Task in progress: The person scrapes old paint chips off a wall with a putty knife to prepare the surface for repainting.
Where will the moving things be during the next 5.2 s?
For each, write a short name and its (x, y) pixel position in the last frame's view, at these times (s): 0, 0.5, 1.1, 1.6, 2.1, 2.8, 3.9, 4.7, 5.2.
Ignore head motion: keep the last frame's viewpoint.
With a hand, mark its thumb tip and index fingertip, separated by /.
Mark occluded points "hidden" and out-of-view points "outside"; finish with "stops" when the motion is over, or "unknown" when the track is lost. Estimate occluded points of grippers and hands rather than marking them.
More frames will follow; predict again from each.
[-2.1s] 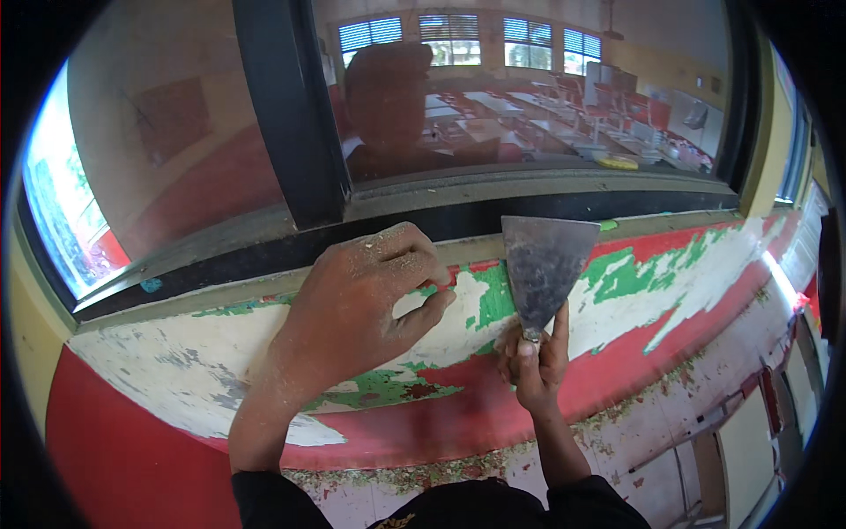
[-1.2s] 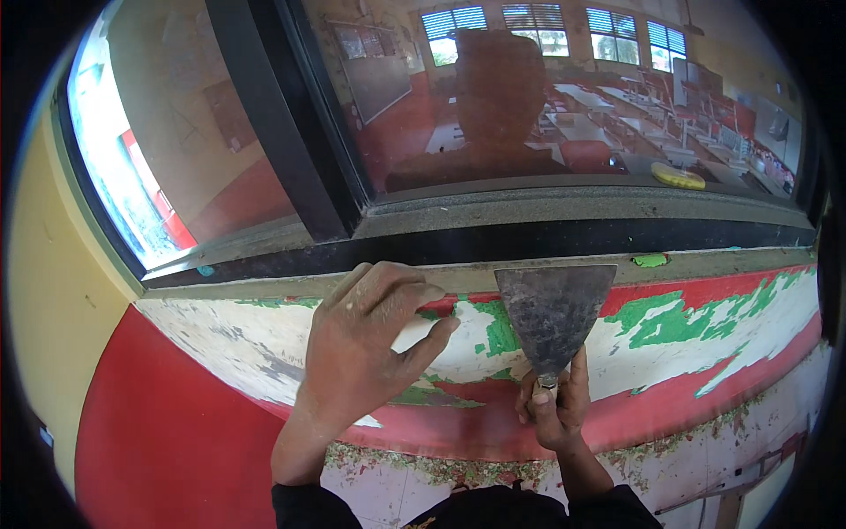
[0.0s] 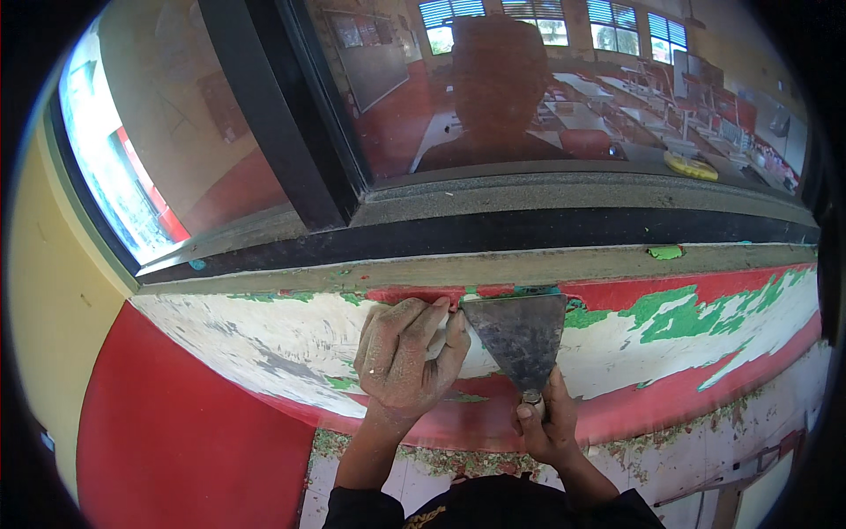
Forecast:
metal putty knife: (522, 341) (523, 353) (521, 361) (540, 382) (577, 375) (583, 337) (576, 336) (570, 339) (577, 334)
left hand: (449, 311)/(441, 307) (455, 309)/(445, 307) (445, 315)/(434, 311) (427, 367)/(408, 368) (471, 347)/(453, 324) (515, 354)/(487, 312) stops
right hand: (516, 412)/(537, 363) (504, 416)/(527, 375) (498, 421)/(519, 383) (506, 425)/(517, 401) (561, 409)/(573, 379) (574, 365)/(611, 322) (570, 366)/(599, 321) (564, 367)/(591, 322) (570, 364)/(604, 316)

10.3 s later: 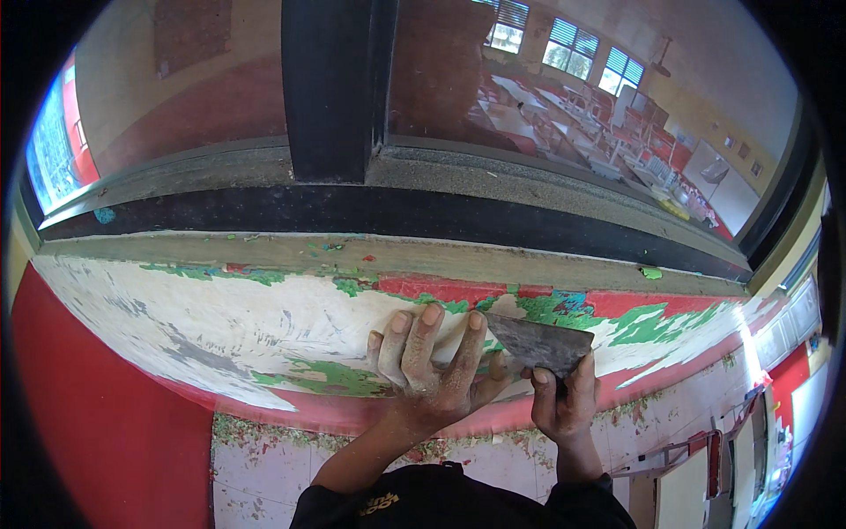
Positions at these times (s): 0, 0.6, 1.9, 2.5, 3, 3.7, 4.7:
metal putty knife: (545, 345) (546, 346) (530, 343) (520, 353) (504, 366) (489, 394) (504, 379)
left hand: (495, 360)/(477, 320) (500, 358)/(477, 317) (487, 357)/(471, 313) (462, 366)/(444, 327) (465, 366)/(453, 323) (441, 374)/(439, 355) (434, 386)/(421, 383)
right hand: (532, 370)/(578, 336) (533, 373)/(577, 338) (514, 376)/(560, 335) (499, 382)/(556, 344) (484, 388)/(544, 358) (471, 404)/(533, 381) (498, 410)/(539, 356)

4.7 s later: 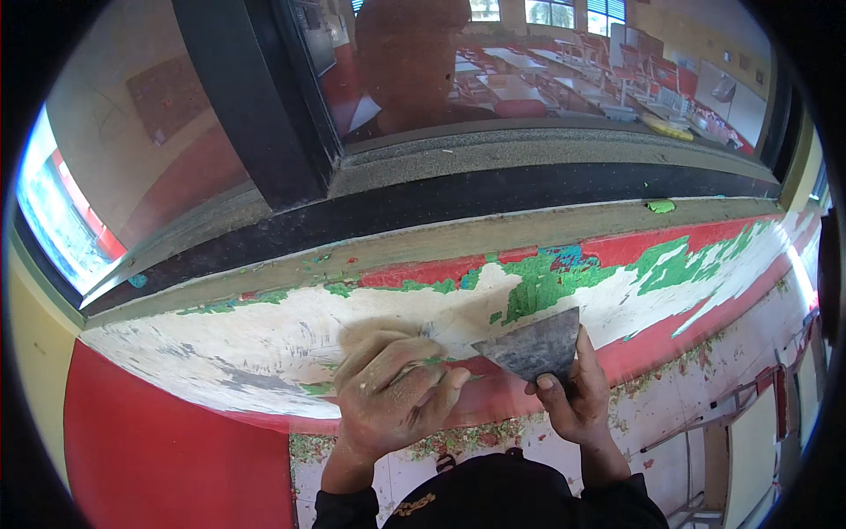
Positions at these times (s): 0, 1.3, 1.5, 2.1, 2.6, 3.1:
metal putty knife: (537, 349) (509, 321) (514, 323) (505, 316) (504, 317) (503, 328)
left hand: (457, 367)/(445, 366) (426, 324)/(454, 296) (429, 328)/(456, 302) (420, 318)/(448, 283) (419, 321)/(448, 289) (422, 330)/(429, 298)
right hand: (537, 381)/(568, 320) (506, 366)/(542, 301) (506, 366)/(546, 303) (502, 364)/(540, 298) (496, 365)/(537, 302) (498, 369)/(540, 307)

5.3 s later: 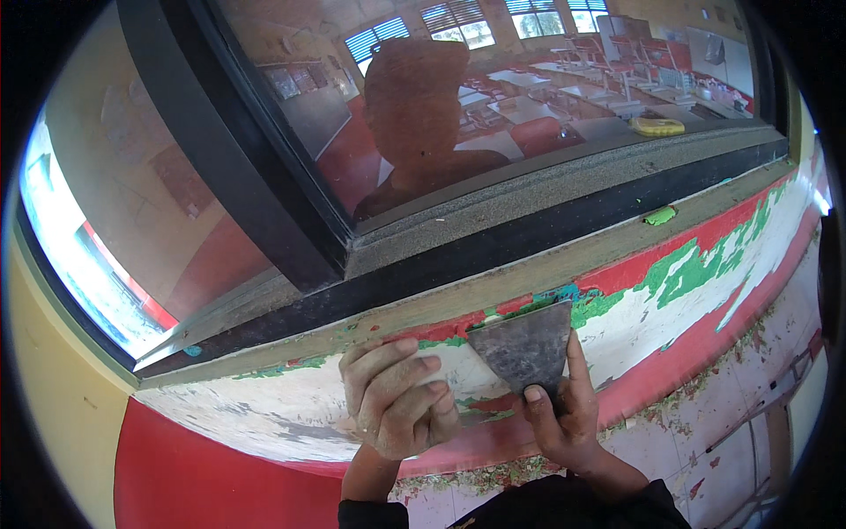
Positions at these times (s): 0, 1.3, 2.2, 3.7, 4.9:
metal putty knife: (527, 350) (522, 351) (520, 351) (486, 357) (498, 357)
left hand: (461, 389)/(442, 383) (436, 342)/(444, 335) (444, 344)/(449, 327) (428, 333)/(463, 312) (444, 353)/(445, 310)
right hand: (528, 394)/(560, 330) (530, 391)/(554, 328) (526, 395)/(551, 334) (475, 404)/(531, 346) (483, 403)/(549, 350)

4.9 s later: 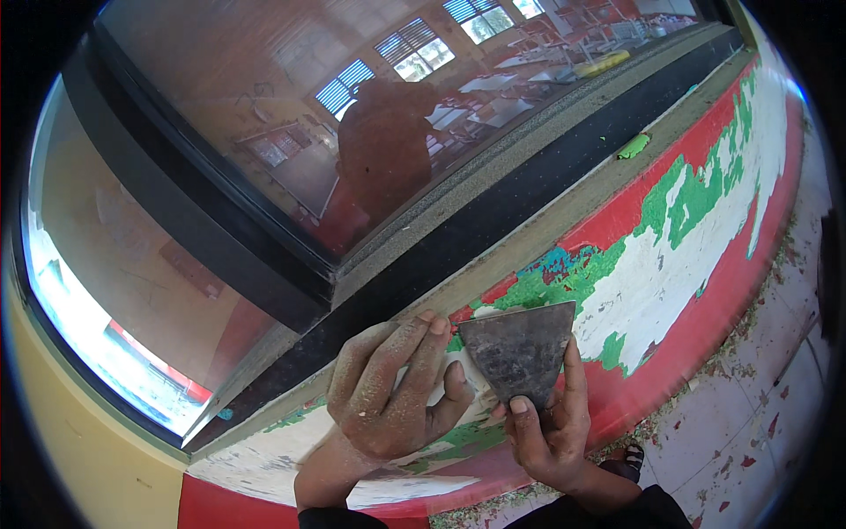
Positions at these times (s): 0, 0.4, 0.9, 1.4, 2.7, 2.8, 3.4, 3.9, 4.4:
metal putty knife: (520, 354) (516, 360) (513, 393) (539, 411) (545, 345) (543, 346) (555, 347) (550, 345) (541, 349)
left hand: (451, 363)/(438, 318) (457, 373)/(445, 328) (431, 395)/(433, 367) (492, 412)/(445, 409) (462, 378)/(449, 344) (462, 379)/(448, 345) (456, 393)/(443, 360) (461, 391)/(442, 361) (460, 384)/(445, 345)
right hand: (517, 406)/(571, 332) (510, 410)/(564, 338) (501, 425)/(545, 374) (561, 412)/(580, 396) (552, 381)/(574, 315) (550, 382)/(571, 319) (555, 381)/(584, 319) (554, 381)/(583, 317) (546, 388)/(569, 321)

